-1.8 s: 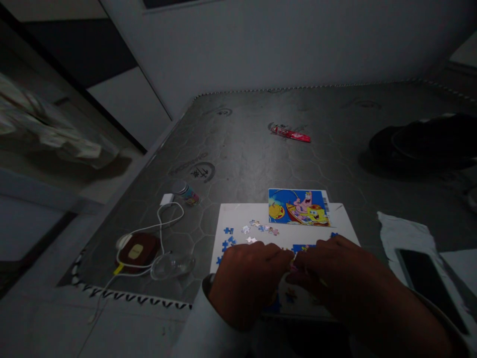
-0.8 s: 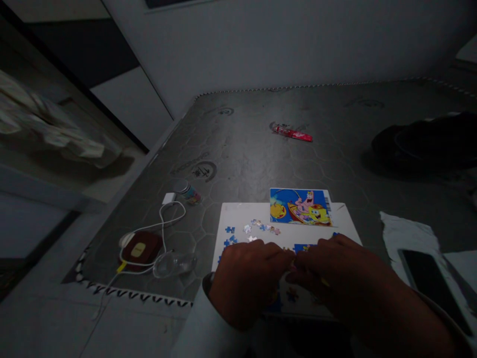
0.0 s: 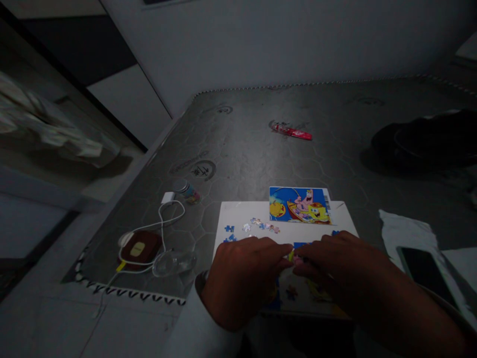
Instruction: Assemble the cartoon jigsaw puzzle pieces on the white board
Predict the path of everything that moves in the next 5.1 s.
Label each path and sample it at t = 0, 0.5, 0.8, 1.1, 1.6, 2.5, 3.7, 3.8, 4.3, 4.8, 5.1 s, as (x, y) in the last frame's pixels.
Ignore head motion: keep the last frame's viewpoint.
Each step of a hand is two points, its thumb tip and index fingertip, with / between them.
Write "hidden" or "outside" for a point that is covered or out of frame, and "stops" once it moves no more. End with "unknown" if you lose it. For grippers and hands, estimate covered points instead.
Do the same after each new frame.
left hand: (293, 260)/(291, 252) (281, 262)/(293, 250) (278, 262)/(294, 249) (277, 262)/(293, 249) (278, 268)/(294, 249) (278, 264)/(293, 246) (275, 262)/(293, 245) (276, 261)/(292, 245) (277, 259)/(292, 246) (278, 257)/(293, 245) (275, 256)/(293, 245)

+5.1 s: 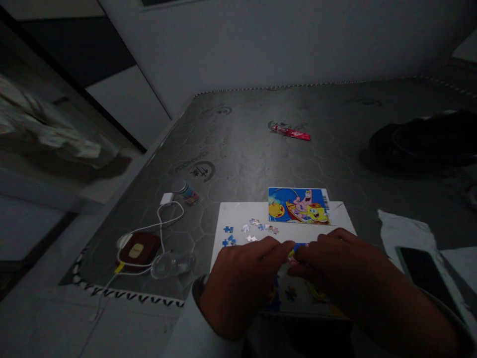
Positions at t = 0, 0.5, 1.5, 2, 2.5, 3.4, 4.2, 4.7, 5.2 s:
yellow and pink puzzle piece: (291, 255) (291, 255) (292, 257) (290, 254) (290, 254) (290, 252) (239, 241) (237, 248) (229, 246)
pale pink puzzle piece: (294, 261) (293, 262) (293, 261) (293, 261) (293, 259) (293, 259) hidden hidden (305, 260)
left hand: (274, 257)/(292, 246) (276, 258)/(292, 247) (277, 264)/(290, 248) (274, 264)/(291, 244) (282, 265)/(292, 244) (279, 264)/(293, 249) (240, 247)/(236, 243) (236, 254)/(233, 247) (228, 252)/(228, 242)
right hand: (307, 265)/(306, 273) (308, 266)/(302, 274) (310, 267)/(303, 279) (305, 263)/(304, 276) (311, 267)/(300, 274) (302, 262)/(305, 273) (310, 265)/(296, 270) (310, 270)/(300, 266) (302, 267)/(293, 262)

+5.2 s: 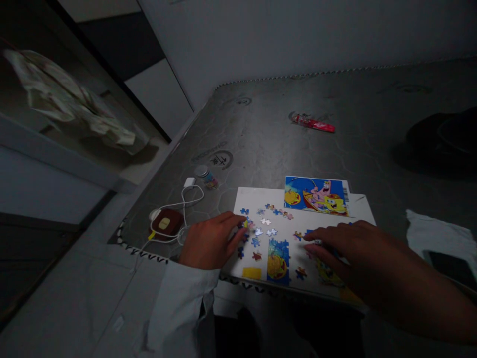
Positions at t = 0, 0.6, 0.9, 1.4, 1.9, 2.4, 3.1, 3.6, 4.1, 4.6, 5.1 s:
yellow and pink puzzle piece: (245, 224) (251, 222) (265, 227) (265, 232) (268, 232) (270, 236) (266, 235) (264, 235) (268, 232) (298, 252) (304, 251)
pale pink puzzle piece: (317, 242) (289, 234) (277, 231) (271, 234) (278, 234) (279, 240) (279, 232) (279, 231) (280, 232) hidden hidden
left hand: (244, 228)/(244, 221) (250, 227)/(254, 218) (262, 231)/(267, 220) (262, 231)/(267, 224) (259, 231)/(268, 219) (262, 237)/(272, 226) (273, 242)/(262, 231) (271, 241)/(257, 235) (269, 237)/(267, 227) (286, 255)/(303, 246) (300, 252)/(301, 231)
right hand: (315, 247)/(305, 244) (292, 244)/(289, 243) (279, 237)/(280, 228) (271, 238)/(275, 236) (278, 234)/(277, 233) (281, 240)/(279, 237) (283, 233)/(279, 229) (281, 233)/(280, 229) (286, 233)/(283, 231) (310, 247)/(312, 253) (315, 244)/(313, 252)

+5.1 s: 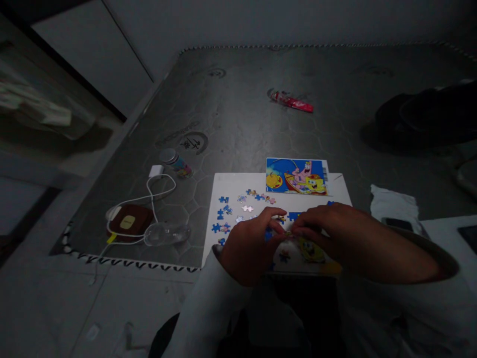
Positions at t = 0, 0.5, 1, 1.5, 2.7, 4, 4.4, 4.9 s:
yellow and pink puzzle piece: (288, 235) (290, 229) (288, 223) (291, 209) (292, 227) (294, 239) stops
left hand: (284, 236)/(284, 216) (289, 232)/(286, 217) (284, 224)/(284, 211) (290, 225)/(280, 212) (294, 229)/(288, 225) (300, 257)/(287, 245) (301, 259)/(290, 250) (298, 257)/(287, 250)
right hand: (298, 227)/(296, 235) (296, 226)/(301, 237) (297, 221)/(292, 227) (302, 211)/(293, 215) (299, 218)/(295, 224) (304, 222)/(307, 230) stops

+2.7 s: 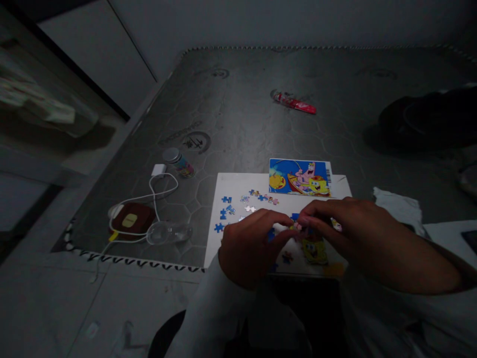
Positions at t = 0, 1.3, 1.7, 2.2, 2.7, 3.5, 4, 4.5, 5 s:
yellow and pink puzzle piece: (296, 228) (297, 240) (299, 238) (297, 237) (298, 240) stops
left hand: (298, 229)/(293, 226) (303, 258)/(290, 246) (304, 260)/(292, 251) (301, 258)/(290, 251) (305, 258)/(296, 244) (300, 256)/(295, 245) (301, 255)/(296, 246) (302, 252)/(297, 245) (300, 244)/(298, 250)
right hand: (304, 219)/(299, 225) (307, 223)/(310, 231) (309, 223)/(312, 230) (307, 222)/(311, 230) (309, 227)/(310, 230) (309, 231)/(310, 228) (309, 232)/(309, 228) stops

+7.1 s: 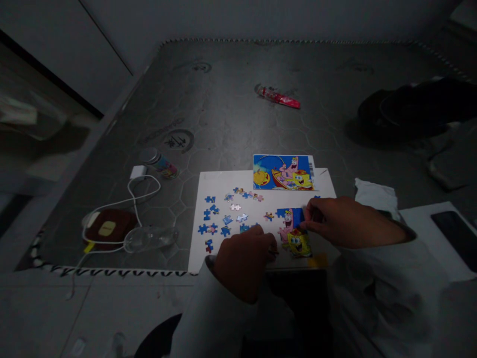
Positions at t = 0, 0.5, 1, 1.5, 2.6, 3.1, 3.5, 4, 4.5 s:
pale pink puzzle piece: hidden hidden hidden hidden (272, 227) (273, 231) (281, 223) (280, 226) hidden
left hand: (268, 252)/(270, 253) (270, 253)/(271, 250) (268, 254)/(270, 248) (271, 255)/(271, 244) (256, 256)/(253, 236) (255, 260)/(253, 240) (217, 226)/(218, 220) (219, 244)/(218, 234) (228, 248)/(226, 241)
right hand: (304, 223)/(311, 226) (302, 223)/(309, 225) (299, 223)/(308, 224) (299, 224)/(308, 225) (279, 240)/(276, 234) (277, 243)/(275, 240) (284, 232)/(289, 235) (282, 234)/(287, 235) (277, 240)/(282, 238)

